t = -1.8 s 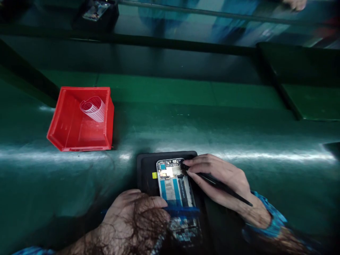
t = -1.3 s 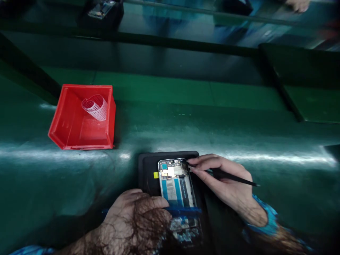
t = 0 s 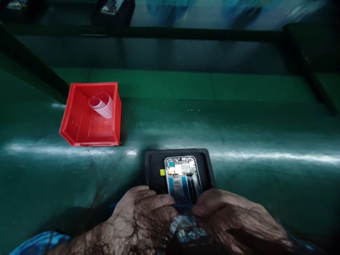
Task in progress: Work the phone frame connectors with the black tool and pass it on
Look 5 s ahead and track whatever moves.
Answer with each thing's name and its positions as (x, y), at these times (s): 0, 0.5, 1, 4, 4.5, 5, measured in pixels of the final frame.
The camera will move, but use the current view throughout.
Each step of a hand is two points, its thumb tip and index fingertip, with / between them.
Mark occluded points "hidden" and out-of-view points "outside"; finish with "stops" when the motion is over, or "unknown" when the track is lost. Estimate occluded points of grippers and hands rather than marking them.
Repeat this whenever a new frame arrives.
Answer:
black tray with yellow-tabbed phone frame: (181, 188) (181, 188) (181, 188) (156, 53) stops
black tray with phone frame: hidden hidden hidden hidden outside (270, 156)
blue plastic film sheet: (182, 211) (182, 211) (187, 213) hidden hidden (191, 235)
left hand: (185, 226)/(175, 223) (186, 225)/(173, 222) (186, 219)/(175, 219) unknown

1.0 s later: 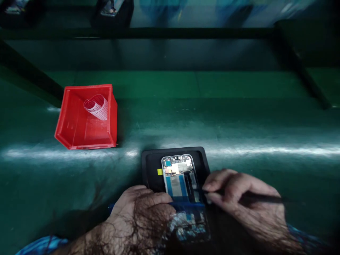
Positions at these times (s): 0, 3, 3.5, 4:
black tray with yellow-tabbed phone frame: (177, 188) (148, 55) stops
black tray with phone frame: hidden hidden outside (265, 152)
blue plastic film sheet: (183, 211) hidden hidden (189, 233)
right hand: (206, 192)/(224, 205) (163, 99)/(162, 93) (240, 154)/(232, 142) (297, 139)/(285, 137)

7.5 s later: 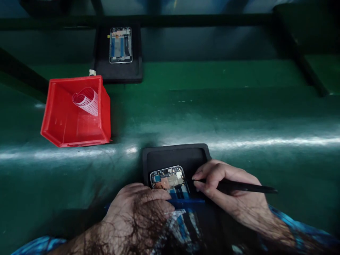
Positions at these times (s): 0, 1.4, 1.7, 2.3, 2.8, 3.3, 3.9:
black tweezers: (239, 186) hidden hidden hidden (229, 175) (225, 175) (225, 180)
left hand: (168, 214)/(172, 211) (170, 209)/(174, 216) (170, 208)/(172, 216) (169, 210)/(172, 216) (171, 215)/(174, 217) stops

